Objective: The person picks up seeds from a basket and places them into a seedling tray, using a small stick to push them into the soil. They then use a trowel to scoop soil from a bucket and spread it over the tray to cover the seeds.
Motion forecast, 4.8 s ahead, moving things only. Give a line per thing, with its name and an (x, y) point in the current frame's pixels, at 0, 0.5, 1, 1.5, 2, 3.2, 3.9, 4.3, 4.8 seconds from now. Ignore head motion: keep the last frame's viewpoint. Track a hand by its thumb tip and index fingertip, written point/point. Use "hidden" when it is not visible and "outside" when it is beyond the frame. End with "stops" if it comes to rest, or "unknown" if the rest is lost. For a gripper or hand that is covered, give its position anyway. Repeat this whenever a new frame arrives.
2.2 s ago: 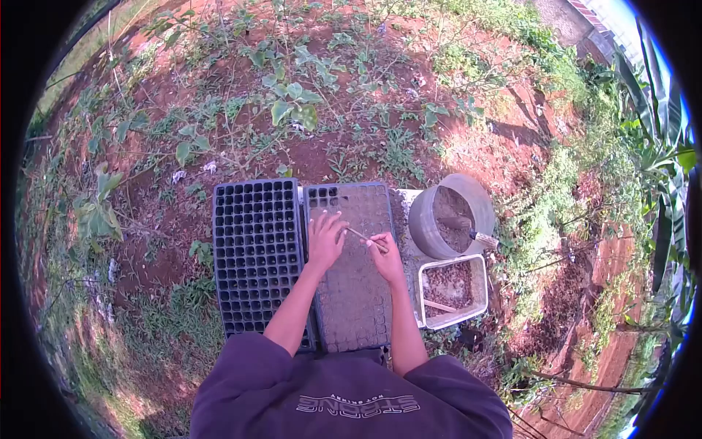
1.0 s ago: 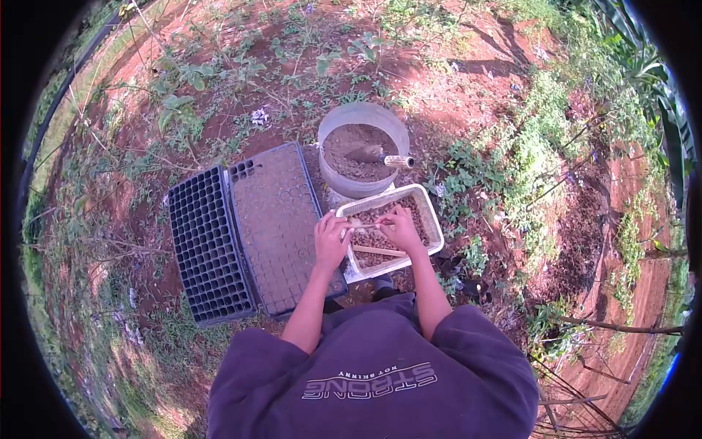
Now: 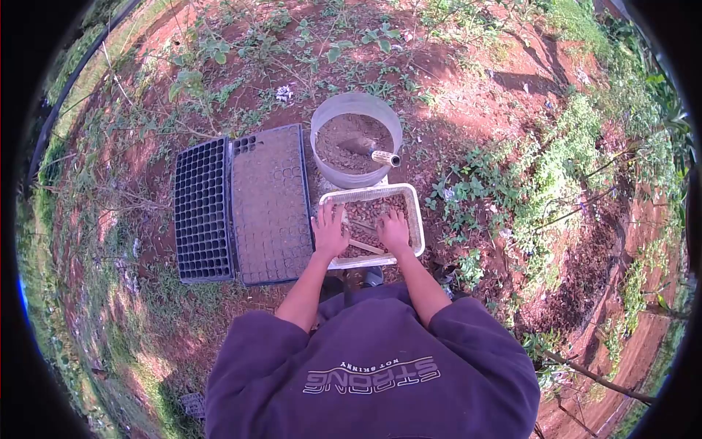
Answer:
left hand: (346, 232)/(342, 205) (348, 235)/(339, 203) (350, 237)/(345, 216) (349, 238)/(346, 218) (343, 236)/(341, 217) (331, 234)/(320, 206) (318, 223)/(308, 199) (261, 205)/(257, 191) (251, 168)/(247, 154)
right hand: (377, 226)/(381, 219) (371, 217)/(365, 205) (364, 218)/(357, 204) (365, 218)/(361, 204) (363, 219)/(362, 206) (339, 215)/(338, 209) (325, 209)/(330, 205) (291, 189)/(296, 186) (267, 157)/(268, 152)

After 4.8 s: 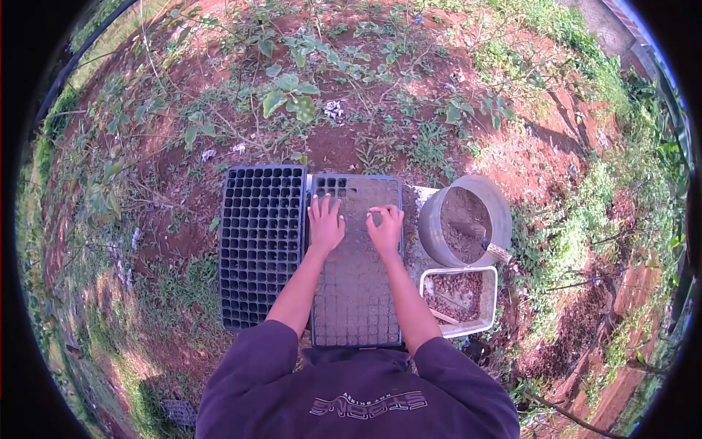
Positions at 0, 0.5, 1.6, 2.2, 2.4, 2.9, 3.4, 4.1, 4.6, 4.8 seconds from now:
right hand: (370, 216)/(373, 211) (358, 195)/(362, 190) (355, 202)/(358, 190) (355, 204)/(358, 191) (352, 203)/(356, 191) (354, 201)/(356, 188) (354, 199)/(355, 189) (373, 225)/(370, 217) (436, 281)/(435, 276) (452, 293)/(450, 290)

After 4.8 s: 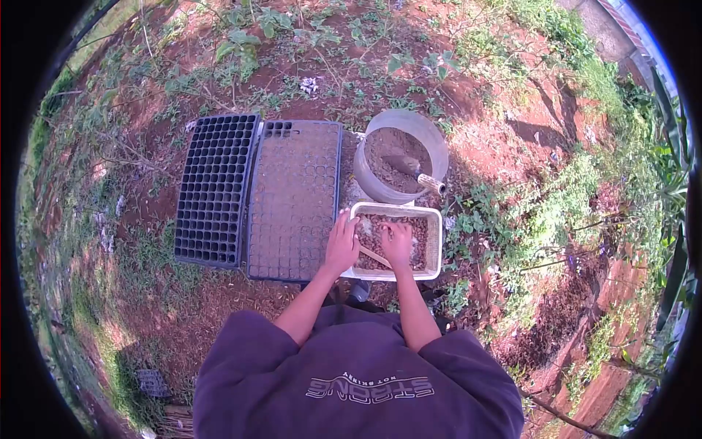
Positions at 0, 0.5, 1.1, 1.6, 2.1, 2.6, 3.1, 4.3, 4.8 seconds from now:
thin wooden stick: (380, 240) (380, 240) (384, 242) (377, 234) (341, 210) (301, 179) (290, 149) (295, 134) (293, 128)
left hand: (354, 237)/(355, 219) (367, 253)/(368, 236) (366, 252)/(366, 238) (352, 235)/(350, 226) (324, 211)/(321, 206) (289, 182)/(287, 179) (282, 154)/(281, 152) (282, 147)/(284, 137) (281, 148)/(284, 137)
right hand: (385, 229)/(383, 225) (394, 253)/(395, 241) (392, 252)/(393, 246) (379, 237)/(379, 231) (352, 217)/(347, 210) (308, 185)/(308, 178) (296, 157)/(295, 151) (307, 141)/(302, 136) (306, 133)/(303, 130)

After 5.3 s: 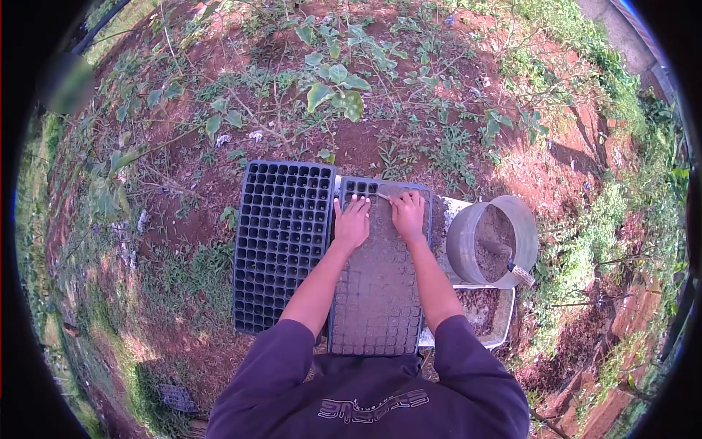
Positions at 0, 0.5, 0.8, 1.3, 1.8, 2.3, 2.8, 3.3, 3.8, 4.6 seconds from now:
thin wooden stick: (391, 199) (395, 195) (394, 199) (388, 227) (393, 270) (386, 300) (347, 304) (360, 302) (404, 296) (390, 240)
left hand: (365, 217)/(368, 201) (364, 217)/(367, 201) (364, 218)/(367, 201) (375, 226)/(374, 213) (369, 271)/(368, 267) (354, 296)/(352, 292) (313, 295)/(312, 291) (334, 291)/(333, 286) (381, 279)/(381, 275) (365, 232)/(363, 225)
right hand: (394, 202)/(394, 198) (395, 198)/(396, 195) (396, 202)/(398, 200) (392, 233)/(390, 227) (407, 280)/(410, 273) (409, 311)/(410, 298) (359, 312)/(350, 302) (359, 312)/(359, 307) (400, 300)/(403, 297) (389, 243)/(387, 233)

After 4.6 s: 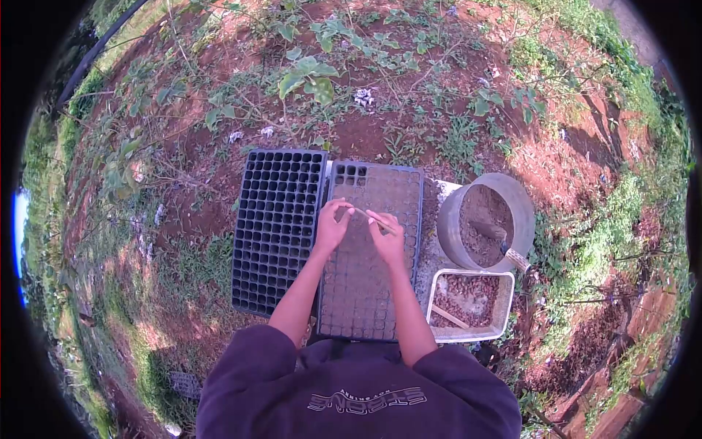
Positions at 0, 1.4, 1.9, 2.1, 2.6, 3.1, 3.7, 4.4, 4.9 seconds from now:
thin wooden stick: (374, 219) (383, 183) stops
left hand: (350, 212)/(349, 205) (359, 188)/(359, 175) (357, 188)/(359, 176) stops
right hand: (371, 221)/(370, 212) (378, 181)/(378, 172) stops

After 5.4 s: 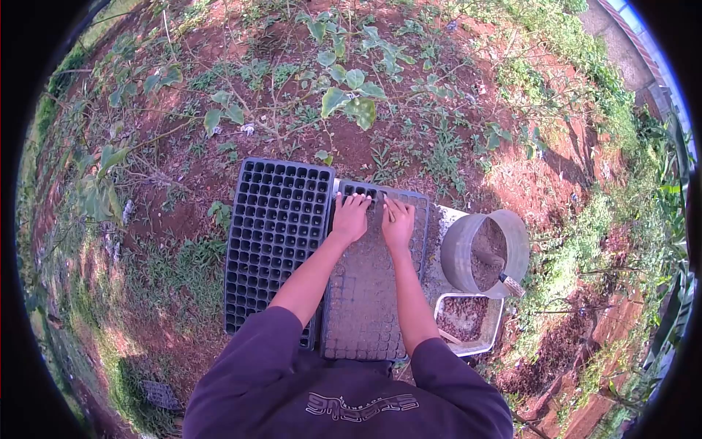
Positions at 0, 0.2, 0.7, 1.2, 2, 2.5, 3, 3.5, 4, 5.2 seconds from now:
thin wooden stick: (389, 209) (391, 209) (390, 209) (389, 210) (393, 205) (394, 205) (391, 208) (391, 211) (395, 214) (463, 316)
right hand: (386, 207)/(387, 199) (388, 209)/(388, 200) (387, 207)/(387, 199) (388, 209)/(387, 200) (389, 204)/(388, 196) (391, 204)/(389, 197) (389, 207)/(388, 199) (388, 210)/(387, 201) (391, 214)/(392, 206) (470, 318)/(470, 312)

